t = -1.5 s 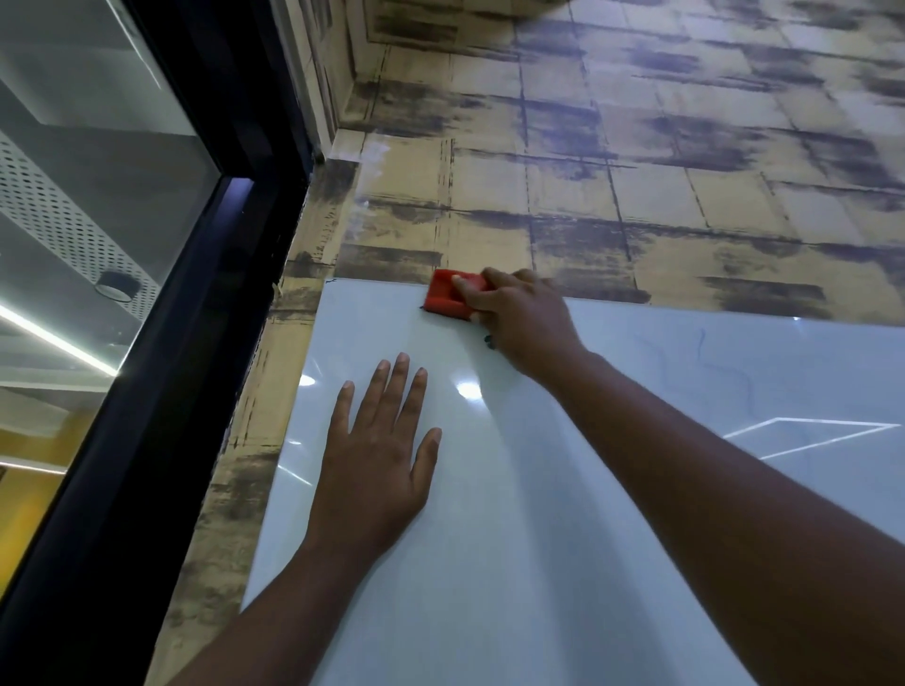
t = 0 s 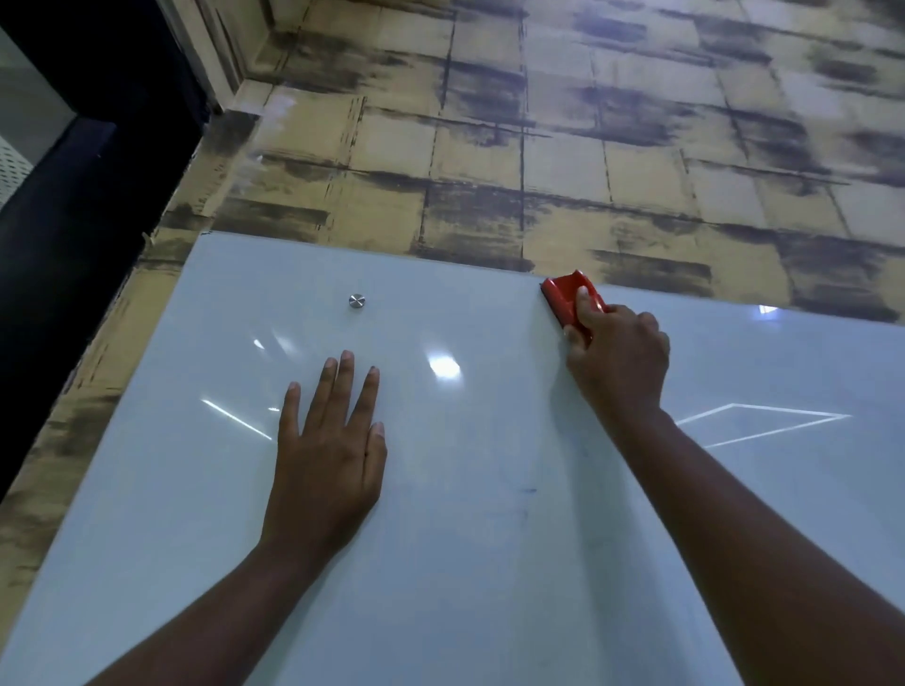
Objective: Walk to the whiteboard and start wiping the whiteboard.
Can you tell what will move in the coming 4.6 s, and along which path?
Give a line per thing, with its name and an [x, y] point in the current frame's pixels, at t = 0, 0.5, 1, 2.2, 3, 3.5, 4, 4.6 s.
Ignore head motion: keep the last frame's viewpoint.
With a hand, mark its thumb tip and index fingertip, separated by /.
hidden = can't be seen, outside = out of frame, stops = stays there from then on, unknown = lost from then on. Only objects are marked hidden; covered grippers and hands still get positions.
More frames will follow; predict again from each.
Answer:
red whiteboard eraser: [577, 310] [515, 356] [445, 496] [570, 531] [579, 650] outside outside outside
left hand: [367, 426]/[361, 369] [357, 429]/[357, 374] [342, 491]/[346, 431] [307, 607]/[317, 534] [289, 671]/[294, 589] outside/[280, 646] outside outside
right hand: [576, 329]/[583, 290] [524, 383]/[526, 328] [475, 550]/[476, 473] [578, 579]/[603, 513] outside/[611, 627] outside outside outside

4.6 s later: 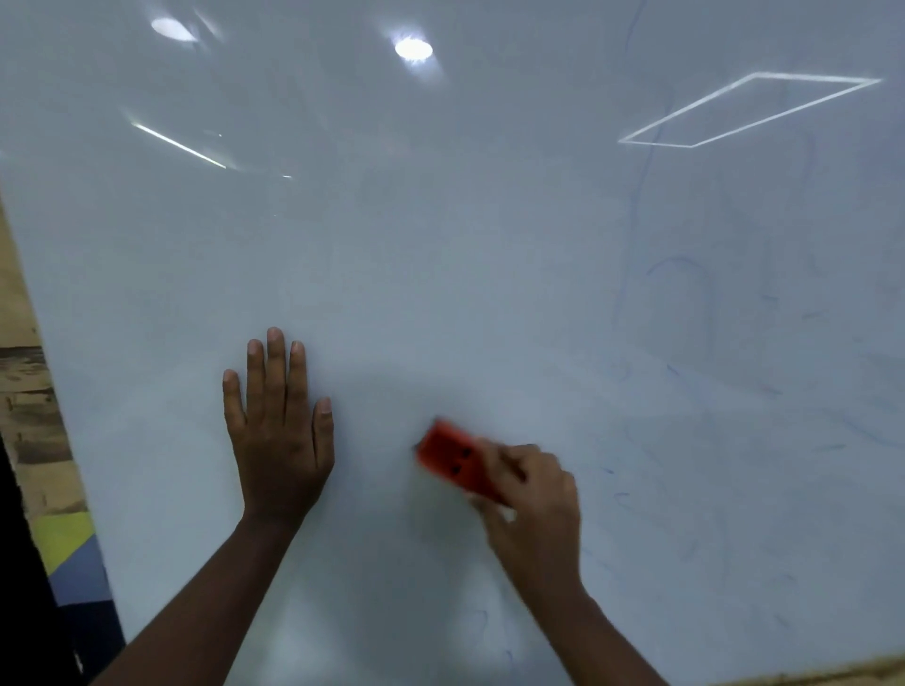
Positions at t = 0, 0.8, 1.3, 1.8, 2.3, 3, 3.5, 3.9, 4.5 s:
red whiteboard eraser: [465, 463] [492, 494] [490, 531] [521, 546] [460, 682] [425, 598] [466, 676] [529, 672] outside
left hand: [312, 396]/[281, 347] [313, 419]/[284, 372] [323, 446]/[292, 401] [336, 501]/[304, 458] [339, 578]/[315, 531] [297, 640]/[289, 589] [265, 665]/[265, 616] [368, 629]/[361, 581] [464, 639]/[455, 587]
right hand: [487, 489]/[504, 439] [488, 522]/[524, 476] [479, 558]/[513, 518] [504, 569]/[542, 538] outside [420, 599]/[431, 611] [464, 671]/[472, 680] [531, 669]/[531, 673] [608, 673]/outside

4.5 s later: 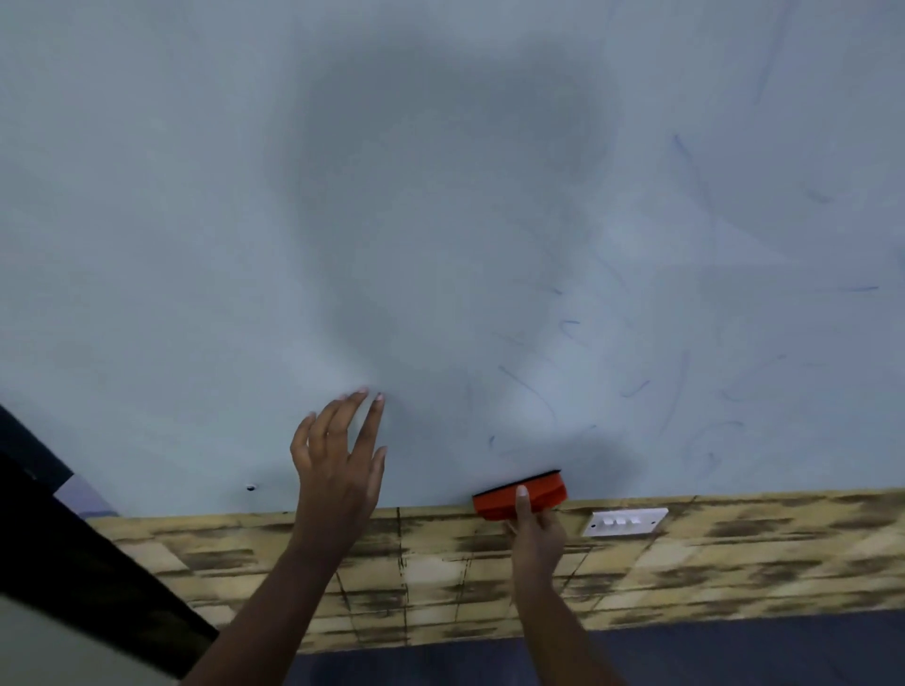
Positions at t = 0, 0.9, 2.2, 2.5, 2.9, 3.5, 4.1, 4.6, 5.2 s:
red whiteboard eraser: [519, 496] [517, 463] [475, 420] [578, 394] [441, 400] [387, 444] [579, 315] [602, 276] [709, 250]
left hand: [376, 444]/[368, 398] [369, 423]/[365, 380] [351, 405]/[346, 360] [327, 405]/[319, 357] [319, 429]/[303, 385] [309, 463]/[308, 419] [379, 360]/[365, 307] [394, 316]/[375, 256] [349, 241]/[323, 158]
right hand: [523, 483]/[523, 491] [523, 459]/[518, 469] [457, 442]/[500, 400] [570, 381]/[619, 376] [421, 431]/[450, 386] [390, 457]/[386, 423] [565, 332]/[626, 298] [571, 289]/[625, 261] [697, 240]/[762, 219]

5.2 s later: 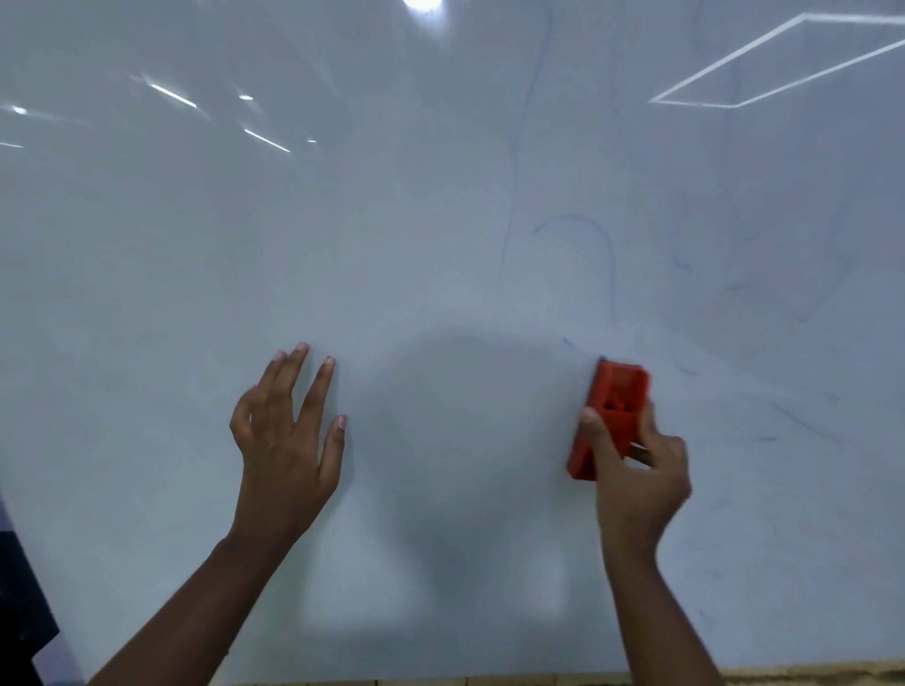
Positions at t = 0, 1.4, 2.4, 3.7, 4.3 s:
red whiteboard eraser: [608, 417] [411, 340] [450, 243] outside outside
left hand: [332, 416]/[317, 361] [327, 314]/[303, 254] [295, 195]/[253, 121] [271, 113]/[242, 28] outside
right hand: [592, 411]/[646, 392] [389, 363]/[428, 310] [439, 262]/[474, 209] outside outside

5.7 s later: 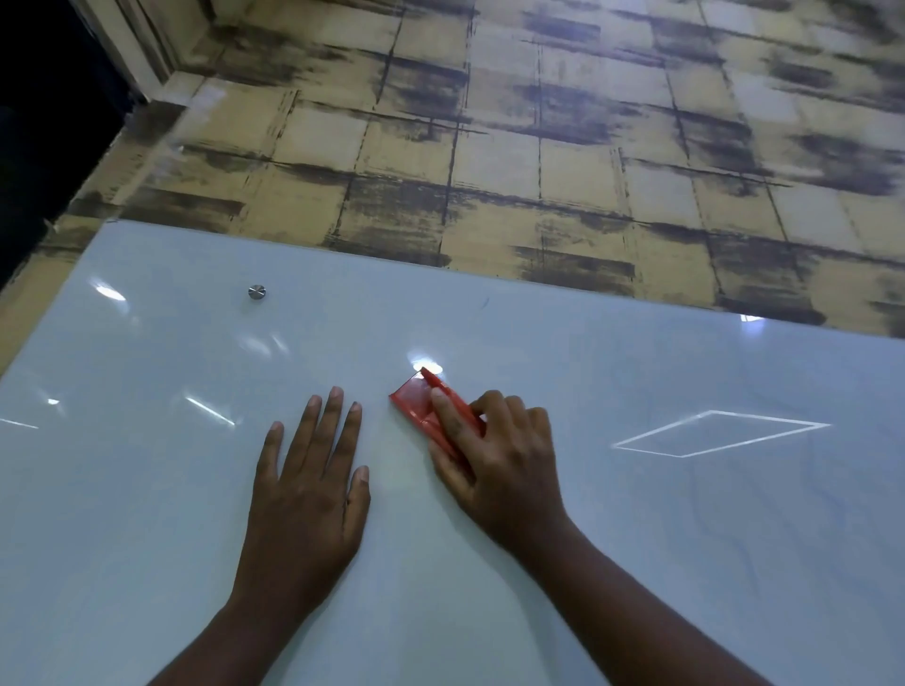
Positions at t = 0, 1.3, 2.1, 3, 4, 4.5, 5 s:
red whiteboard eraser: [437, 413] [594, 332] [685, 355] [634, 525] outside [784, 682] outside
left hand: [350, 471]/[344, 408] [435, 470]/[426, 405] [505, 493]/[495, 430] [501, 596]/[487, 519] outside/[481, 649] outside outside
right hand: [453, 426]/[461, 382] [579, 348]/[613, 312] [673, 367]/[702, 334] [634, 570]/[651, 501] outside outside/[807, 647] outside

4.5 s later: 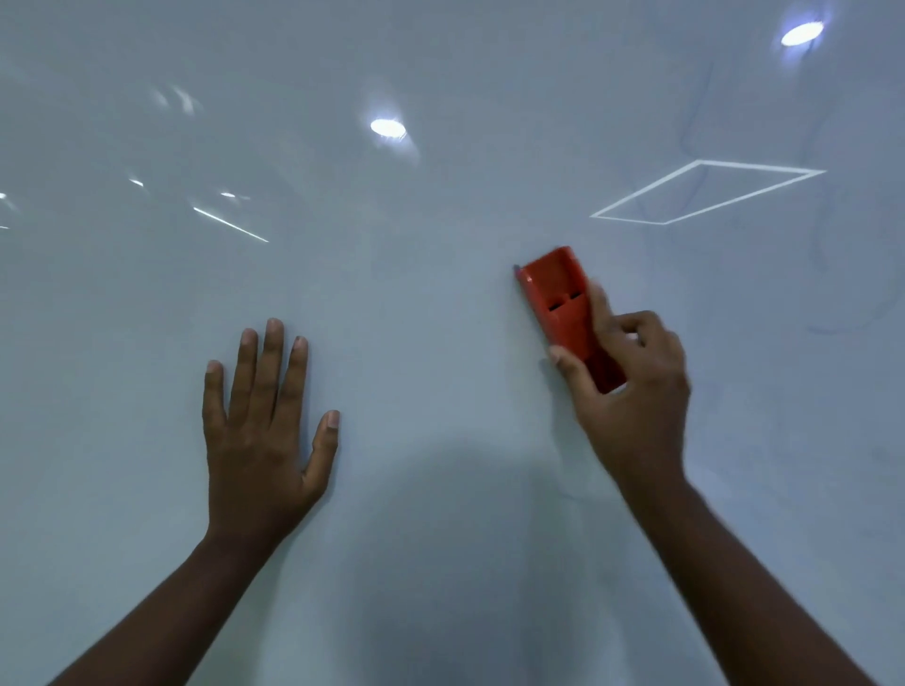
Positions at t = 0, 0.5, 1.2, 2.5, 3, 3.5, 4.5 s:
red whiteboard eraser: [570, 315] [480, 409] [434, 565] [593, 635] outside outside outside
left hand: [320, 406]/[283, 341] [324, 452]/[288, 387] [322, 500]/[290, 440] [328, 604]/[298, 549] [336, 647]/[303, 592] outside/[298, 660] outside
right hand: [562, 347]/[601, 286] [509, 438]/[533, 379] [443, 604]/[456, 545] [559, 658]/[605, 651] outside outside outside

